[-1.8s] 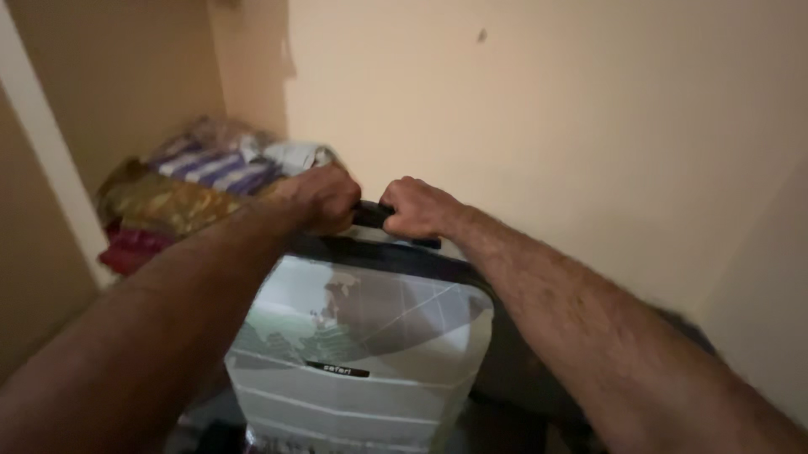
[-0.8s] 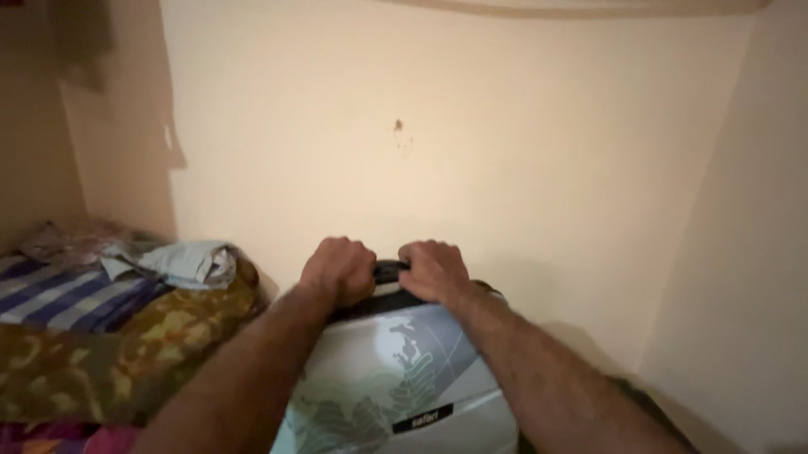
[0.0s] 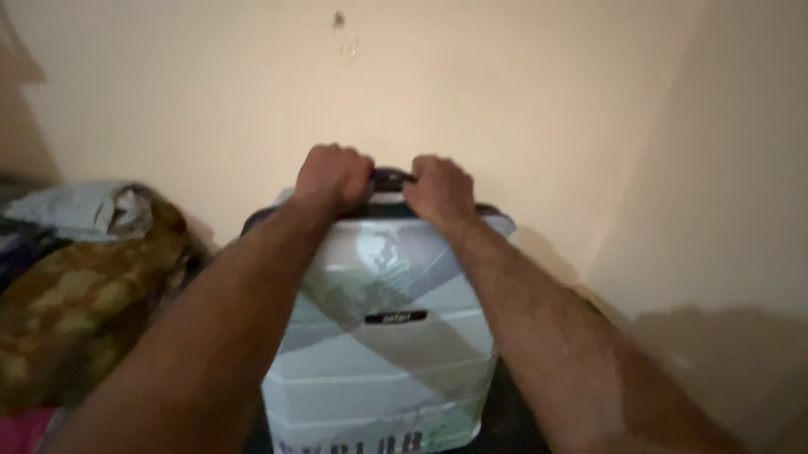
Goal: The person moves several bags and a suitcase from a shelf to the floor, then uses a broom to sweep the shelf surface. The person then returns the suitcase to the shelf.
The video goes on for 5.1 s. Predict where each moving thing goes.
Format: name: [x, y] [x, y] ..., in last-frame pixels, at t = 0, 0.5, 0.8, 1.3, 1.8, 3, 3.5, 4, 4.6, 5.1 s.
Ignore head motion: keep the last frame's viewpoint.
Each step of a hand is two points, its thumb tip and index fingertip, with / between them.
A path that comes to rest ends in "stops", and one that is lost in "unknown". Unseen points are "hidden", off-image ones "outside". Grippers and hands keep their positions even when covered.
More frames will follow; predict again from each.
light grey hard-shell suitcase: [385, 328] [406, 339] [419, 340] [452, 328] [511, 318] [657, 298] [652, 298] [659, 295] [662, 295] [664, 291]
left hand: [364, 184]/[356, 186] [405, 188]/[380, 187] [414, 206]/[388, 193] [426, 208]/[420, 201] [485, 207]/[472, 196] [676, 220]/[613, 202] [656, 214]/[602, 202] [647, 214]/[602, 207] [652, 215]/[605, 207] [655, 209]/[614, 195]
right hand: [404, 190]/[411, 184] [403, 233]/[418, 168] [413, 235]/[442, 199] [443, 224]/[492, 200] [533, 239]/[556, 195] [691, 221]/[700, 203] [693, 228]/[694, 209] [686, 224]/[691, 210] [698, 227]/[701, 212] [702, 223]/[702, 208]

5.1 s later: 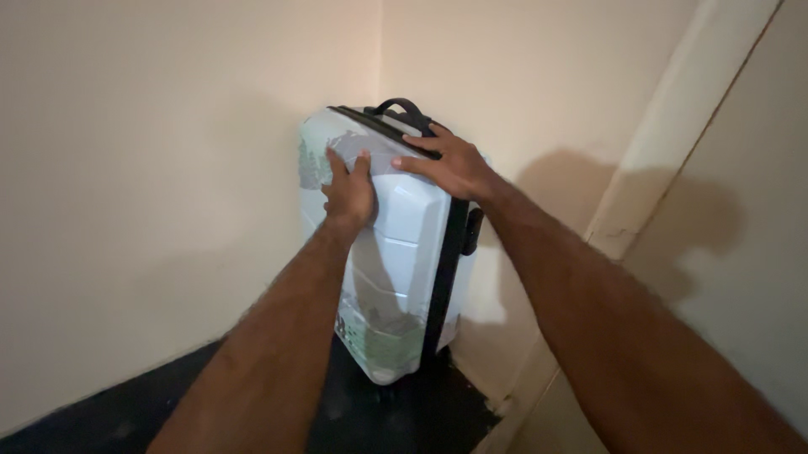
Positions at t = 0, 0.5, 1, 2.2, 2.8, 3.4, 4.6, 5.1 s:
light grey hard-shell suitcase: [394, 246] [396, 242] [396, 248] [395, 247] [393, 241] [390, 243] [321, 309] [321, 309]
left hand: [366, 153]/[329, 142] [413, 166]/[388, 144] [418, 179]/[382, 153] [412, 220]/[368, 147] [414, 219]/[370, 145] [414, 220]/[362, 150] outside unknown
right hand: [398, 165]/[410, 142] [401, 149]/[410, 139] [407, 161]/[408, 149] [392, 171]/[409, 148] [397, 174]/[413, 149] [398, 175]/[414, 150] outside outside

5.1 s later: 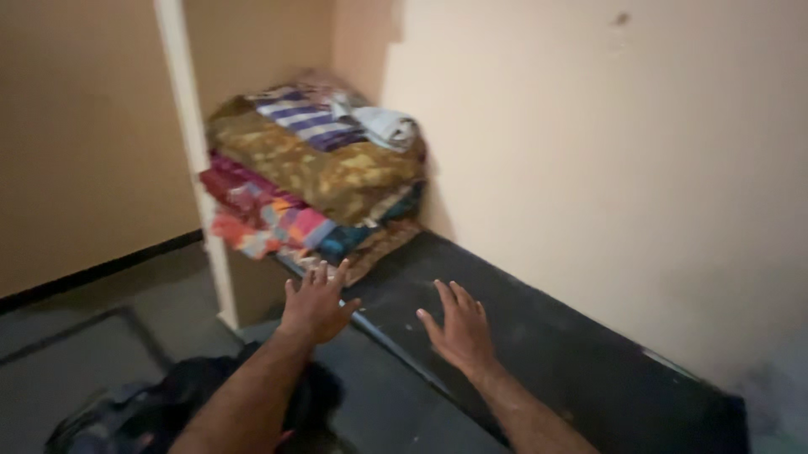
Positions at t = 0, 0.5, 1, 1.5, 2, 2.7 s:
left hand: [358, 303]/[343, 259] [234, 345]/[200, 306] outside outside outside outside
right hand: [422, 313]/[442, 280] [290, 333]/[300, 291] [127, 418]/[135, 364] outside outside outside

